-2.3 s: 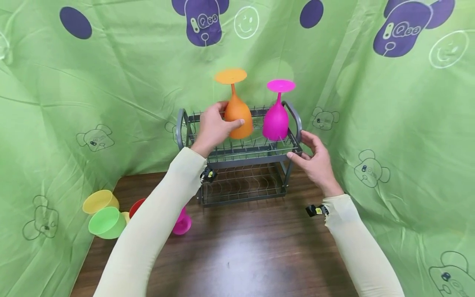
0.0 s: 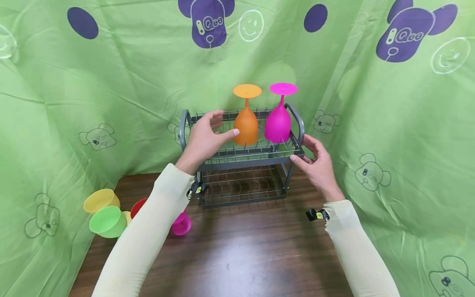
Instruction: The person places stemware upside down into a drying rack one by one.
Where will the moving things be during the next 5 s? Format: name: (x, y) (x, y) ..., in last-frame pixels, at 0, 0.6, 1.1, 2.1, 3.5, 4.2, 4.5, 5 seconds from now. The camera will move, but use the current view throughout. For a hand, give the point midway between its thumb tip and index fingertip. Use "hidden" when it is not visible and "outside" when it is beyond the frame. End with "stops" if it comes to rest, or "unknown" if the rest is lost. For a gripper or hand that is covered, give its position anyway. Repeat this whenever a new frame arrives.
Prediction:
pink plastic wine glass: (182, 219) (182, 219) (182, 219) (182, 219) (178, 210) (191, 214) (193, 214) (199, 216)
left hand: (229, 120) (197, 145) (171, 176) (155, 223) (174, 214) (187, 218) (190, 219) (200, 221)
right hand: (298, 145) (302, 152) (300, 170) (262, 200) (237, 220) (237, 220) (240, 217) (240, 216)

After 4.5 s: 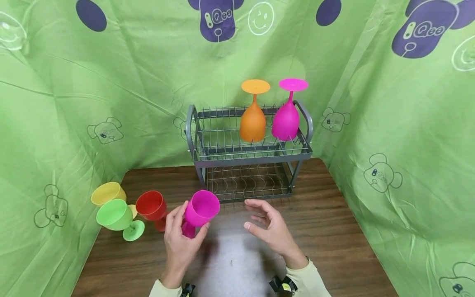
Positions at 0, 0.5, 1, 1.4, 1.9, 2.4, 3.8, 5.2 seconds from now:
pink plastic wine glass: (200, 213) (206, 215) (218, 219) (223, 220) (225, 222) (222, 218) (221, 210) (210, 199)
left hand: (195, 215) (205, 217) (221, 221) (228, 222) (229, 224) (227, 218) (214, 213) (205, 201)
right hand: (245, 215) (245, 214) (241, 216) (238, 218) (237, 219) (238, 218) (242, 215) (259, 206)

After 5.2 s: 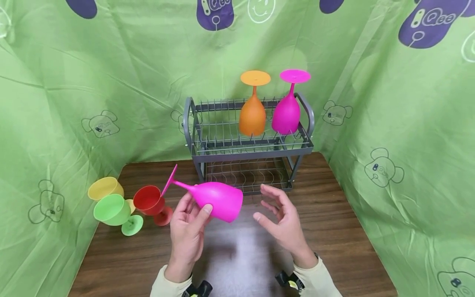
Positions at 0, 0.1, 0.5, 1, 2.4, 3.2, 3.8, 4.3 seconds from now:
pink plastic wine glass: (208, 196) (206, 193) (197, 174) (193, 136) (215, 105) (219, 111) stops
left hand: (203, 198) (201, 194) (191, 174) (189, 133) (213, 100) (216, 108) (209, 104) (182, 113)
right hand: (259, 203) (263, 200) (285, 183) (316, 159) (308, 137) (308, 138) (311, 144) (313, 155)

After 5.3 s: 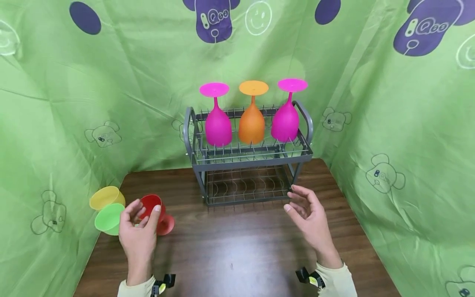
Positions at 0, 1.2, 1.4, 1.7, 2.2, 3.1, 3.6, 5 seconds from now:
red plastic wine glass: (154, 213) (153, 215) (153, 214) (151, 215) (153, 216) (181, 220) (209, 223) (226, 226)
left hand: (144, 204) (148, 217) (148, 217) (146, 218) (148, 219) (177, 223) (207, 226) (228, 231)
right hand: (290, 198) (266, 219) (264, 221) (262, 221) (261, 221) (254, 222) (247, 221) (243, 224)

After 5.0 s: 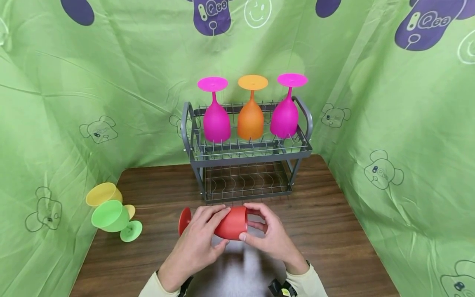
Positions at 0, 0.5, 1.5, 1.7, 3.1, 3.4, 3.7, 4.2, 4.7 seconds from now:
red plastic wine glass: (224, 224) (228, 215) (227, 210) (225, 211) (227, 209) (228, 205) (232, 200) (238, 196) (245, 187)
left hand: (227, 229) (227, 223) (214, 215) (215, 213) (221, 209) (222, 205) (227, 200) (236, 195) (245, 185)
right hand: (242, 222) (248, 216) (251, 216) (249, 218) (270, 199) (292, 179) (308, 164) (308, 144) (304, 142)

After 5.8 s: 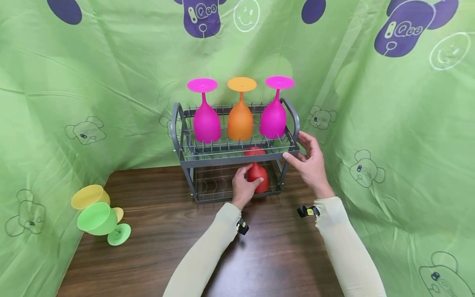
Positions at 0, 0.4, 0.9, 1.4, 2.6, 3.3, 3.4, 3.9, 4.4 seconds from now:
red plastic wine glass: (257, 173) (263, 174) stops
left hand: (257, 172) (264, 173) (268, 176) (267, 176) (211, 193) (130, 223) (121, 227) (96, 238) (97, 229)
right hand: (293, 142) (292, 142) (293, 142) (293, 142) (284, 175) (267, 196) (265, 198) (252, 209) (245, 219)

